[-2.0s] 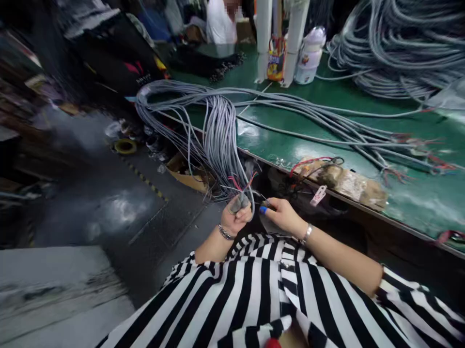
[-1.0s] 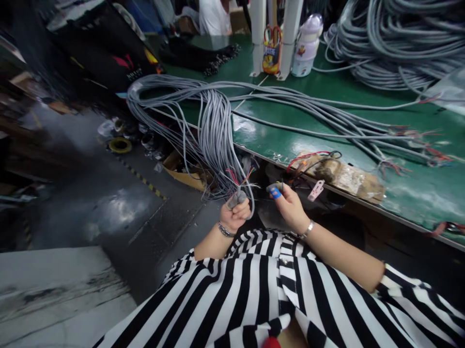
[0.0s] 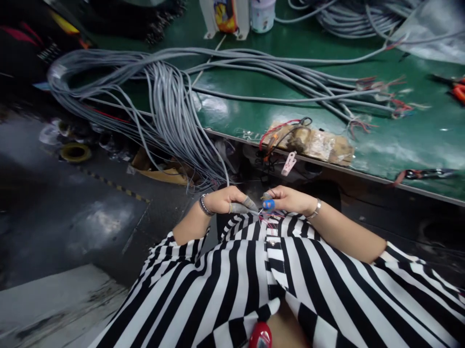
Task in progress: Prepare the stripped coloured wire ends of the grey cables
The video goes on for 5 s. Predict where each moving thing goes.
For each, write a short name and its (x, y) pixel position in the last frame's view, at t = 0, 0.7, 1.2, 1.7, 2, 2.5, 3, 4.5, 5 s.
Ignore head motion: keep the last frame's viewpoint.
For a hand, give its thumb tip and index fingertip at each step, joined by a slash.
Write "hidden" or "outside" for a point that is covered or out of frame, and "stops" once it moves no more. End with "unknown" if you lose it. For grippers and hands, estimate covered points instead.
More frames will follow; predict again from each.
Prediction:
grey cable with stripped coloured wires: (227, 181) (235, 168) (236, 162) (240, 165) (239, 168) (236, 180) (236, 169) (224, 175) hidden
left hand: (249, 217)/(255, 210) (256, 201)/(262, 194) (274, 176)/(279, 173) (279, 180)/(280, 177) (278, 184)/(279, 183) (265, 206)/(270, 205) (273, 180)/(276, 178) (228, 186)/(232, 189) (248, 186)/(247, 178)
right hand: (265, 206)/(270, 209) (303, 165)/(293, 183) (298, 156)/(291, 170) (301, 151)/(289, 169) (304, 152)/(289, 170) (306, 155)/(290, 171) (301, 150)/(291, 171) (289, 166)/(282, 175) (285, 179)/(284, 189)

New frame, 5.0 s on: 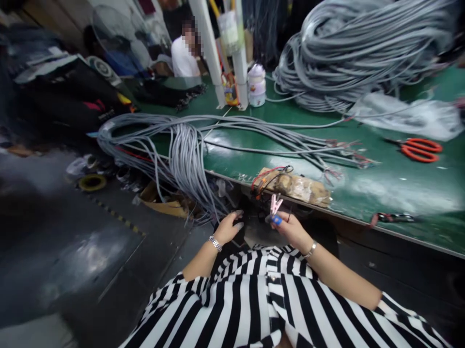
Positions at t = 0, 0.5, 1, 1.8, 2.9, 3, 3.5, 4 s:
left hand: (243, 221)/(243, 213) (276, 163)/(283, 159) (306, 167)/(305, 166) (241, 231)/(238, 234) (215, 216)/(221, 229) (214, 218)/(221, 229) (211, 220)/(212, 237) (213, 218)/(217, 235)
right hand: (273, 217)/(273, 225) (329, 187)/(325, 193) (332, 185)/(325, 189) (261, 237)/(256, 234) (228, 230)/(227, 213) (219, 229)/(221, 205) (225, 220)/(231, 221) (218, 227)/(217, 213)

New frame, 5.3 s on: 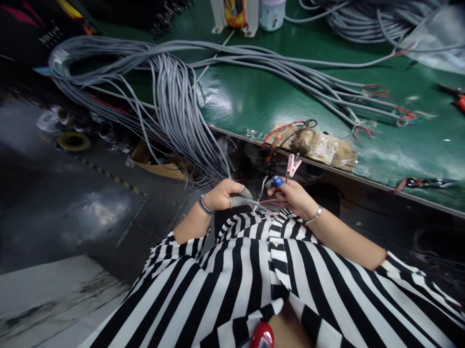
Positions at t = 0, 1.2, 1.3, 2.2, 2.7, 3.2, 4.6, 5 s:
grey cable with stripped coloured wires: (229, 174) (221, 184) (221, 184) (221, 184) (223, 184) (221, 189) (237, 162) (240, 166)
left hand: (249, 204)/(250, 202) (253, 202)/(253, 200) (253, 201)/(253, 199) (253, 199)/(253, 196) (254, 200)/(252, 198) (254, 205)/(254, 204) (276, 176)/(275, 177) (279, 180)/(276, 181)
right hand: (273, 177)/(274, 187) (268, 194)/(271, 187) (269, 192)/(273, 185) (277, 193)/(283, 186) (279, 195)/(283, 189) (273, 200)/(279, 196) (302, 154)/(286, 171) (302, 151)/(287, 165)

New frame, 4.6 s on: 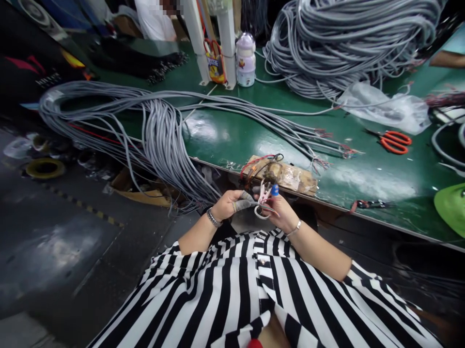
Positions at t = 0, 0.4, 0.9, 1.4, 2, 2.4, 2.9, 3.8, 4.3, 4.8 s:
grey cable with stripped coloured wires: (217, 192) (220, 195) (220, 196) (211, 203) (217, 195) (219, 196) (222, 196) (209, 210) (205, 214) (207, 218)
left hand: (251, 204)/(252, 204) (255, 207)/(254, 208) (252, 215)/(252, 216) (239, 227)/(241, 227) (251, 207)/(251, 206) (253, 207)/(253, 207) (255, 209)/(253, 210) (237, 225)/(236, 226) (241, 218)/(239, 218) (240, 221)/(239, 218)
right hand: (272, 185)/(262, 198) (271, 182)/(262, 193) (277, 183)/(263, 196) (268, 202)/(265, 215) (271, 182)/(263, 197) (269, 180)/(261, 193) (271, 182)/(261, 193) (258, 210)/(256, 211) (251, 220)/(247, 214) (242, 215)/(245, 212)

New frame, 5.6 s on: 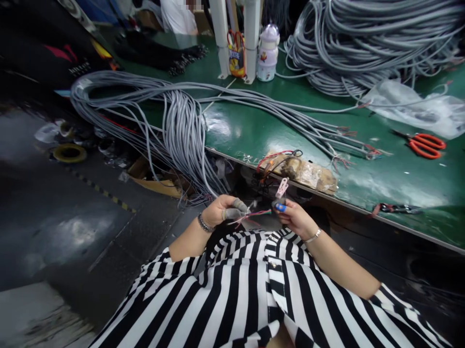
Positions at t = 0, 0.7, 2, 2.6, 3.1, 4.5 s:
grey cable with stripped coloured wires: (215, 194) (229, 192) (237, 196) (233, 183) (236, 185) (237, 191)
left hand: (241, 214)/(246, 214) (265, 204)/(264, 201) (263, 229)/(262, 230) (270, 198)/(272, 193) (273, 201)/(273, 197) (270, 213)/(270, 212)
right hand: (276, 207)/(278, 208) (287, 197)/(283, 202) (276, 213)/(283, 216) (289, 182)/(283, 194) (291, 179)/(284, 193) (296, 181)/(283, 195)

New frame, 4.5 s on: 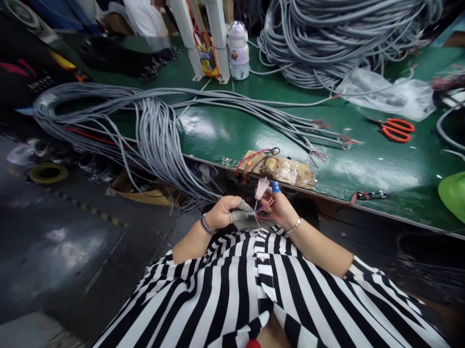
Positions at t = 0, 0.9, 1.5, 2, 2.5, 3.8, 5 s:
grey cable with stripped coloured wires: (217, 197) (213, 193) (215, 194) (214, 199) (197, 199) hidden hidden
left hand: (250, 216)/(252, 214) (251, 203)/(252, 199) (253, 203)/(254, 201) (248, 217)/(249, 216) (213, 201)/(218, 204) (251, 230)/(249, 231) (238, 132)/(239, 127)
right hand: (274, 181)/(265, 195) (264, 180)/(258, 194) (266, 179)/(263, 191) (271, 182)/(262, 195) (257, 196)/(249, 206) (264, 191)/(248, 197) (317, 155)/(308, 165)

